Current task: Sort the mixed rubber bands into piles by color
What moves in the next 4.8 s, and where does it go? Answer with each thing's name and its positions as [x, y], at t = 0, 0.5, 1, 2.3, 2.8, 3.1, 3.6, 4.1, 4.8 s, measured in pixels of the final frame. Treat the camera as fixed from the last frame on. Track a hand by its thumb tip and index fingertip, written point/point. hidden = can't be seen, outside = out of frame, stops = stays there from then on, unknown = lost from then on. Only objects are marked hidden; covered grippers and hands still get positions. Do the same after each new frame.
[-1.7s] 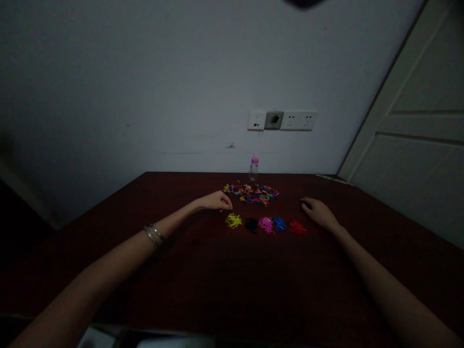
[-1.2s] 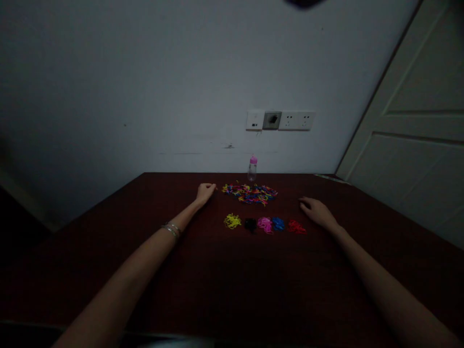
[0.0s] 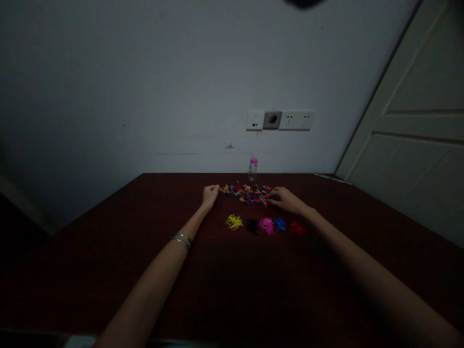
blue rubber band: hidden hidden hidden hidden hidden [250, 202] [263, 203] [280, 220] hidden
left hand: [219, 187]/[223, 191] [220, 188]/[224, 191] [219, 188]/[224, 192] [242, 201]/[243, 199] [248, 203]/[249, 202] [248, 202]/[248, 202] [261, 204]/[263, 204] [278, 220]/[280, 221] [234, 185]/[236, 194]
right hand: [269, 200]/[266, 200] [262, 202]/[261, 201] [267, 201]/[268, 202] [297, 212]/[292, 209] stops

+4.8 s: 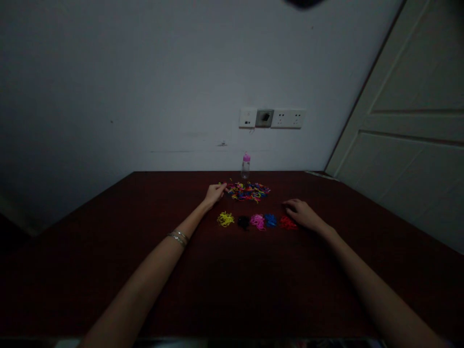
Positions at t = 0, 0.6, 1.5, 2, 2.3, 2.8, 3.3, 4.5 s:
blue rubber band: hidden hidden hidden hidden [256, 197] [261, 196] [272, 216] hidden
left hand: [227, 183]/[229, 192] [228, 185]/[229, 193] [228, 185]/[230, 193] [228, 185]/[230, 193] [228, 186]/[229, 193] [228, 186]/[229, 194] [228, 186]/[229, 194] [238, 200]/[238, 199]
right hand: [287, 209]/[281, 204] [265, 203]/[261, 201] [252, 198]/[252, 200] [253, 197]/[253, 199] [257, 198]/[257, 200] [262, 196]/[262, 199] [274, 214]/[274, 218] [287, 202]/[284, 198]

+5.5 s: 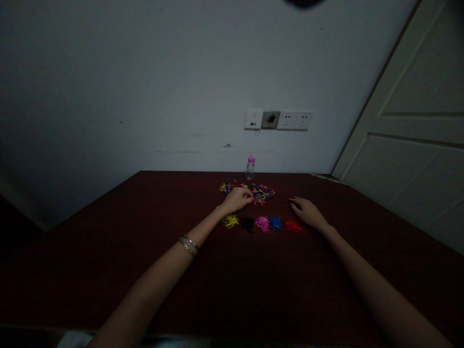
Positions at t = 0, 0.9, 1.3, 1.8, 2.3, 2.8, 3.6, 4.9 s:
small rubber band: [253, 199] [268, 210] hidden hidden hidden hidden hidden hidden
left hand: [252, 199]/[253, 198] [267, 210]/[270, 209] [224, 189]/[224, 189] [218, 190]/[219, 191] [218, 191]/[220, 191] [219, 191]/[220, 192] [219, 191]/[220, 191] [224, 194]/[225, 193]
right hand: [291, 204]/[289, 200] [290, 204]/[288, 200] [291, 204]/[289, 200] [290, 203]/[287, 199] [265, 205]/[267, 207] [264, 202]/[268, 206] [265, 203]/[267, 205] [273, 195]/[272, 195]

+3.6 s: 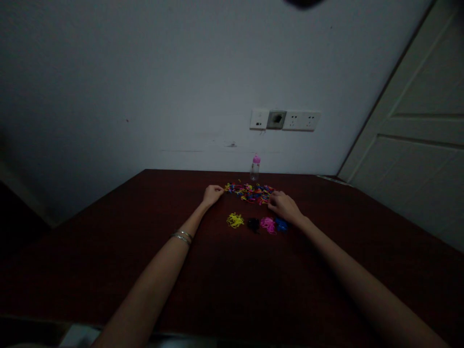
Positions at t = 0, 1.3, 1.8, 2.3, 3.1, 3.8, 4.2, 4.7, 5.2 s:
yellow rubber band: hidden hidden [242, 198] [241, 196] [232, 215] hidden hidden hidden hidden
left hand: [223, 191]/[224, 191] [228, 194]/[229, 194] [241, 199]/[242, 199] [240, 196]/[241, 195] [230, 216]/[232, 216] [213, 184]/[213, 192] stops
right hand: [270, 204]/[271, 206] [278, 196]/[276, 196] [289, 204]/[287, 202] [290, 204]/[287, 202] [290, 204]/[286, 202] [290, 204]/[287, 202] [286, 203]/[281, 198] [269, 202]/[268, 202] [267, 201]/[268, 202]

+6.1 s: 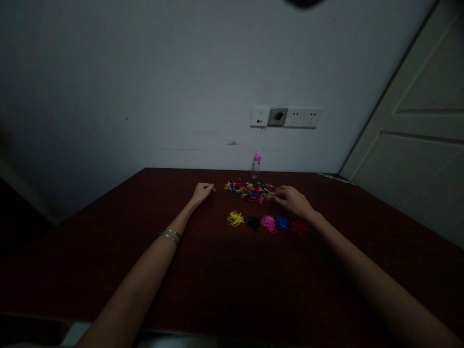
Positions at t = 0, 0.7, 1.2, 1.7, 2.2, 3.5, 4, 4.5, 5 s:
pink rubber band: [273, 196] [271, 216] hidden hidden hidden hidden hidden hidden hidden
yellow rubber band: hidden hidden hidden hidden hidden [243, 203] [245, 203] [244, 204] [237, 212]
left hand: [214, 184]/[214, 192] [214, 185]/[215, 192] [223, 183]/[222, 188] [261, 199]/[260, 202] [248, 197]/[248, 199] [238, 199]/[237, 197] [246, 203]/[244, 202] [241, 204]/[243, 206] [235, 211]/[236, 211]
right hand: [274, 198]/[273, 198] [274, 217]/[270, 218] [271, 201]/[268, 202] [267, 199]/[263, 199] [273, 202]/[271, 203] [311, 203]/[309, 204] stops

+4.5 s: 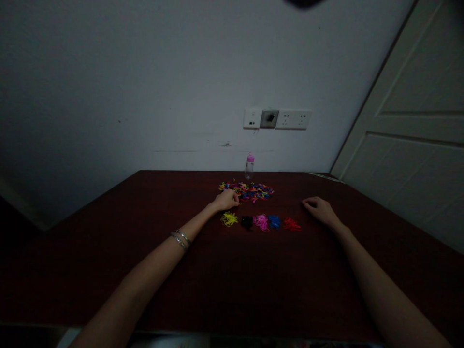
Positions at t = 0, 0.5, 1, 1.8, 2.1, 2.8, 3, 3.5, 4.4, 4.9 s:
yellow rubber band: [239, 204] [232, 212] hidden hidden hidden hidden hidden hidden hidden hidden
pink rubber band: hidden hidden hidden hidden hidden [266, 196] [266, 197] [267, 194] [262, 215] hidden
left hand: [236, 205]/[238, 206] [230, 211]/[230, 211] [223, 180]/[222, 187] [215, 181]/[217, 187] [215, 181]/[218, 187] [216, 182]/[218, 188] [216, 182]/[218, 188] [216, 182]/[218, 188] [216, 182]/[218, 188] [224, 189]/[225, 191]
right hand: [304, 203]/[301, 204] [304, 203]/[301, 204] [304, 204]/[301, 203] [286, 202]/[280, 200] [271, 201]/[265, 201] [266, 198]/[265, 199] [268, 198]/[266, 200] [270, 195]/[267, 195] [264, 216]/[261, 214] [283, 208]/[281, 207]

